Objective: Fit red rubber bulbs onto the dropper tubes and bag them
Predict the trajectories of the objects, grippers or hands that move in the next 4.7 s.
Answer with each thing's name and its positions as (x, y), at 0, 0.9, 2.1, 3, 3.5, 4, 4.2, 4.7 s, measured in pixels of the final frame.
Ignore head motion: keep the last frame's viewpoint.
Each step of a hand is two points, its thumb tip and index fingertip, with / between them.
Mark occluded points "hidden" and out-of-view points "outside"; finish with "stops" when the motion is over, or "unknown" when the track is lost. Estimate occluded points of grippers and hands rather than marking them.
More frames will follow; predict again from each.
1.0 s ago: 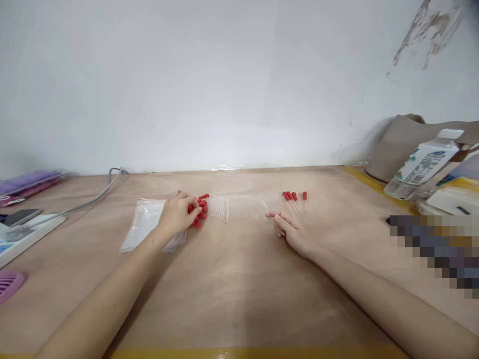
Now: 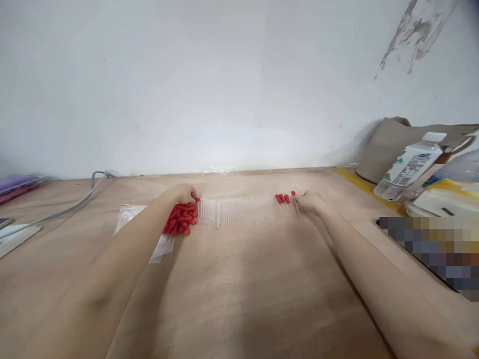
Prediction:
assembled dropper with red bulb: (296, 201) hidden (285, 205) (285, 205) (285, 205) (285, 205) (285, 205) hidden
red rubber bulb: (195, 195) (221, 219) (226, 239) (227, 245) (226, 250) (226, 252) (227, 251) (270, 189)
clear dropper tube: (299, 189) hidden (240, 238) (241, 241) (241, 247) (240, 250) (240, 250) (279, 195)
left hand: (193, 203)/(195, 202) (224, 220)/(224, 208) (232, 240)/(226, 239) (233, 248)/(236, 243) (234, 253)/(237, 250) (234, 254)/(238, 251) (233, 253)/(238, 250) (231, 248)/(235, 231)
right hand: (292, 196)/(296, 201) (277, 206)/(271, 200) (251, 245)/(245, 242) (253, 242)/(244, 239) (251, 248)/(250, 252) (244, 250)/(247, 257) (242, 249)/(248, 258) (281, 202)/(283, 210)

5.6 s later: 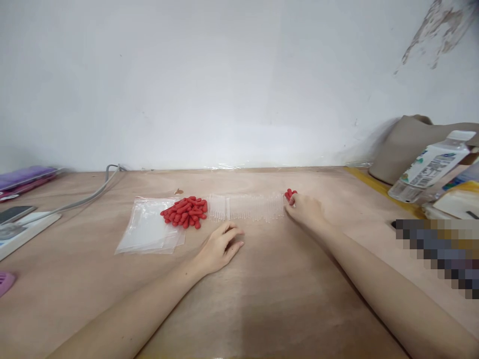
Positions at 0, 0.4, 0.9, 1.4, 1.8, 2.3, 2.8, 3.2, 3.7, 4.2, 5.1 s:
red rubber bulb: hidden hidden hidden hidden hidden (232, 228) (234, 232) (235, 234) (238, 239) (237, 240) (240, 244)
clear dropper tube: hidden hidden (287, 201) (269, 216) (269, 215) (248, 230) (247, 230) (247, 231) (249, 239) (254, 238) (252, 243)
left hand: (240, 243)/(246, 236) (240, 242)/(245, 238) (241, 243)/(246, 239) (204, 202)/(201, 203) (204, 196)/(200, 199) (237, 230)/(236, 224) (239, 237)/(229, 234) (240, 239)/(232, 234) (243, 243)/(245, 241) (243, 244)/(246, 237) (247, 248)/(249, 245)
right hand: (289, 203)/(291, 208) (290, 206)/(289, 201) (293, 204)/(290, 201) (279, 221)/(272, 219) (279, 220)/(272, 218) (260, 234)/(250, 230) (258, 236)/(249, 233) (258, 237)/(249, 235) (258, 239)/(248, 241) (261, 241)/(255, 236) (260, 244)/(256, 245)

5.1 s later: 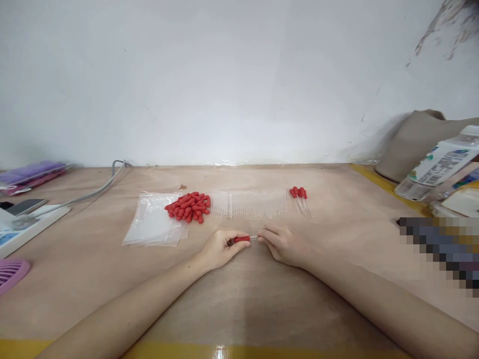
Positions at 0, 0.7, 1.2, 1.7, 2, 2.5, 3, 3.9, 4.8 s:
red rubber bulb: (242, 238) (264, 201) (301, 184) (302, 190) hidden hidden hidden hidden hidden
clear dropper tube: (254, 237) (276, 205) (306, 193) hidden hidden hidden hidden hidden hidden
clear dropper tube: hidden hidden hidden hidden hidden hidden (255, 214) (255, 219) (252, 225)
left hand: (249, 242)/(251, 240) (243, 234)/(242, 213) (243, 234)/(245, 222) (242, 234)/(246, 225) (243, 234)/(247, 226) (244, 236)/(247, 229) (237, 227)/(235, 230) (200, 203)/(198, 211) (241, 229)/(242, 229)
right hand: (262, 238)/(258, 240) (283, 207)/(280, 210) (304, 192)/(307, 199) (299, 196)/(306, 202) (289, 197)/(294, 203) (288, 200)/(290, 202) (269, 219)/(261, 216) (270, 221)/(262, 220) (262, 229)/(257, 228)

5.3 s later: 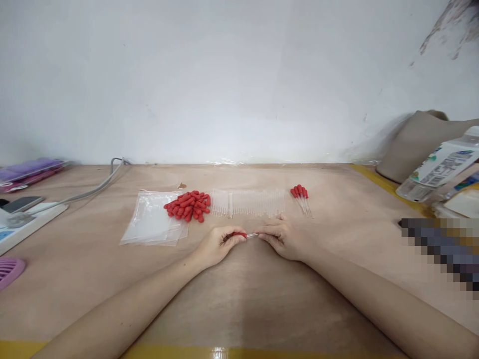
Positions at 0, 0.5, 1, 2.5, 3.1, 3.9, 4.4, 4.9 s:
red rubber bulb: (240, 234) (239, 234) (237, 233) (292, 184) (287, 192) stops
clear dropper tube: (253, 234) (253, 233) (254, 231) (299, 194) (293, 204) stops
left hand: (244, 237)/(247, 237) (245, 237)/(246, 237) (244, 238)/(245, 233) (238, 234)/(241, 220) (240, 234)/(242, 225) (241, 234)/(243, 230) (200, 197)/(198, 202) (202, 198)/(199, 203)
right hand: (261, 234)/(252, 235) (263, 234)/(257, 237) (264, 234)/(260, 232) (298, 195)/(302, 205) (296, 201)/(300, 208) (285, 200)/(285, 201) (284, 216)/(281, 218) (282, 216)/(275, 217)

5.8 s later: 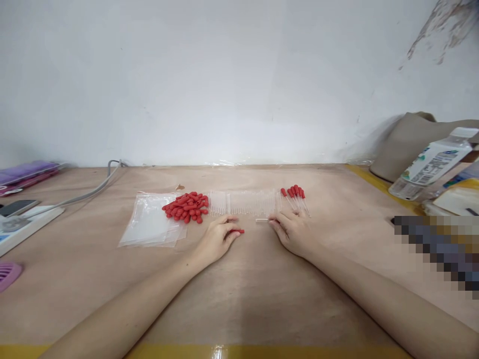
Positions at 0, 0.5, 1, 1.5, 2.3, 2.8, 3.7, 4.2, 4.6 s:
red rubber bulb: (239, 231) (240, 226) (242, 237) (241, 238) (240, 237) (245, 220) (287, 204) (309, 195) (309, 195)
clear dropper tube: (263, 219) (253, 227) (254, 235) (253, 237) (253, 236) (259, 223) (294, 213) (312, 208) (312, 208)
left hand: (239, 232)/(243, 233) (243, 230)/(243, 227) (246, 238)/(247, 240) (247, 241)/(248, 241) (246, 241)/(247, 239) (241, 235)/(242, 222) (242, 235)/(242, 234) stops
right hand: (274, 221)/(269, 222) (265, 231)/(260, 230) (262, 234)/(257, 238) (262, 235)/(260, 239) (258, 235)/(258, 242) (266, 224)/(266, 229) (287, 199)/(296, 205) (286, 201)/(286, 204) (284, 199)/(284, 201)

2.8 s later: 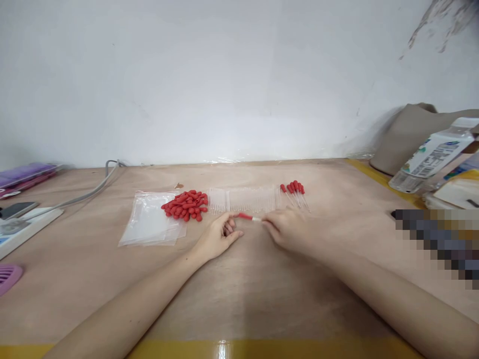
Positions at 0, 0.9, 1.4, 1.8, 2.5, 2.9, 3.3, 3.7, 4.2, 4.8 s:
red rubber bulb: (245, 216) (287, 199) (309, 190) stops
clear dropper tube: (258, 219) (293, 209) (312, 203) stops
red rubber bulb: hidden hidden hidden hidden hidden (220, 204) (236, 218) (236, 221) (240, 231) (235, 228)
clear dropper tube: hidden hidden hidden (279, 191) (263, 204) (263, 205) (252, 216) (249, 220) (251, 230) (250, 227)
left hand: (242, 232)/(242, 219) (242, 232)/(242, 231) (242, 233)/(242, 231) (241, 232)/(242, 231) (206, 208)/(206, 210) (219, 204)/(220, 202) (240, 222)/(232, 220) (242, 224)/(242, 221) (246, 234)/(246, 232) (243, 233)/(245, 228)
right hand: (266, 221)/(266, 225) (286, 195)/(296, 201) (286, 197)/(285, 200) (284, 195)/(284, 197) (277, 210)/(269, 206) (275, 211)/(267, 205) (263, 220)/(258, 222) (258, 224)/(256, 228) (259, 228)/(254, 233) (261, 229)/(257, 228)

